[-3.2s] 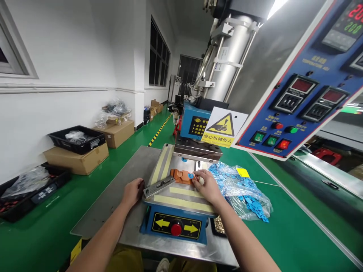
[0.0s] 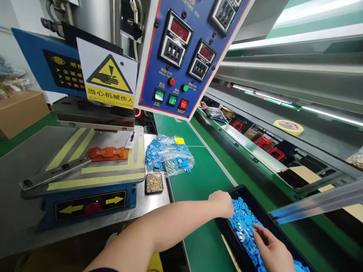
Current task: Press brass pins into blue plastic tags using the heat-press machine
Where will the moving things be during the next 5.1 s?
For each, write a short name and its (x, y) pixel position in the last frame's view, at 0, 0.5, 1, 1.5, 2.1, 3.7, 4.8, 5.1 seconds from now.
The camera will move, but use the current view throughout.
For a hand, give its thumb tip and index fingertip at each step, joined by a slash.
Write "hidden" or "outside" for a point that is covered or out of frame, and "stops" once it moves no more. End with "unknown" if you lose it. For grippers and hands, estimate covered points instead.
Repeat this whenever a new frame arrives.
blue plastic tag: hidden hidden hidden (181, 187) hidden hidden (101, 149) (101, 149)
blue plastic tag: hidden hidden hidden (192, 189) hidden hidden (118, 149) (118, 149)
left hand: (230, 210)/(230, 214) (180, 169)/(182, 165) (181, 168)/(183, 167) (177, 186)/(185, 190) (185, 188)/(185, 187) unknown
right hand: (254, 229)/(253, 225) (190, 170)/(187, 165) (187, 165)/(184, 164) (198, 193)/(192, 190) (192, 190)/(191, 189) (115, 152)/(111, 150) (160, 183)/(156, 186) (159, 181)/(155, 186)

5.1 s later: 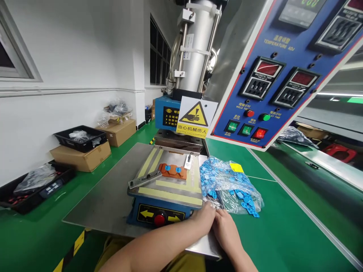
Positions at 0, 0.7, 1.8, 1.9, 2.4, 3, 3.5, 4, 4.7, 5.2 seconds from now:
left hand: (209, 213)/(213, 215) (202, 223)/(204, 227) (162, 202)/(163, 208) (158, 200)/(161, 207) (154, 170)/(157, 174) (167, 164)/(169, 168) (167, 164)/(170, 166) (168, 168)/(169, 168) (206, 236)/(211, 233) (207, 213)/(212, 213)
right hand: (214, 217)/(210, 221) (219, 209)/(216, 203) (181, 170)/(182, 173) (180, 168)/(179, 171) (180, 168)/(175, 169) (179, 170)/(174, 169) (180, 171)/(174, 168) (180, 172)/(175, 168) (217, 213)/(212, 212) (215, 214)/(212, 220)

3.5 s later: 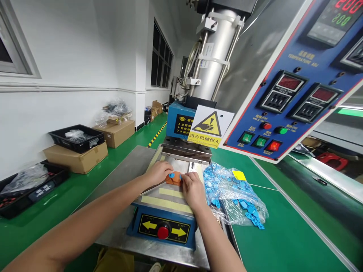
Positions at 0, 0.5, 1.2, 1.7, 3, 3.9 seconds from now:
small brass pin: hidden hidden hidden hidden (196, 225) (161, 217)
small brass pin: hidden hidden hidden hidden (213, 213) (182, 174)
left hand: (171, 171)/(174, 173) (171, 175)/(172, 175) (212, 251)/(217, 247) (211, 224)/(215, 224) (195, 228)/(195, 228) (159, 216)/(163, 218)
right hand: (185, 179)/(178, 175) (185, 180)/(179, 175) (222, 224)/(217, 223) (219, 226)/(216, 232) (215, 216)/(213, 214) (184, 173)/(180, 175)

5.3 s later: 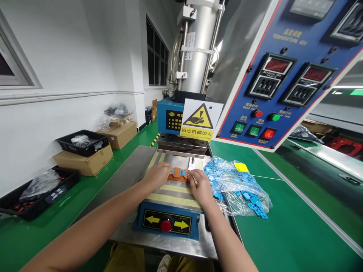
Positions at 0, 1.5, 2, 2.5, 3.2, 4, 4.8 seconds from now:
right hand: (191, 176)/(186, 173) (213, 219)/(211, 215) unknown

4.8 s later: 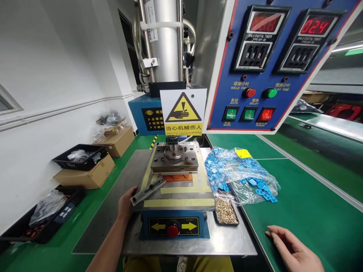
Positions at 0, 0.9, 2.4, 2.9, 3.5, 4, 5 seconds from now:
left hand: (138, 196)/(139, 189) (137, 196)/(140, 189) (138, 196)/(140, 189) (138, 196)/(139, 189) (138, 197)/(140, 189) (138, 197)/(140, 189) (137, 175)/(141, 174)

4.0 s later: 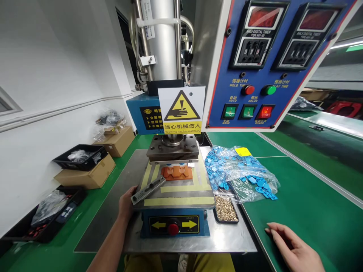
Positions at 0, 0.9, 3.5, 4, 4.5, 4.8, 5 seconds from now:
blue plastic tag: hidden hidden hidden hidden hidden (257, 196) (249, 214)
left hand: (139, 196)/(141, 188) (136, 174)/(140, 173) outside (248, 185)/(253, 183) (250, 185)/(252, 181) (257, 200)/(259, 194) (253, 215)/(251, 212)

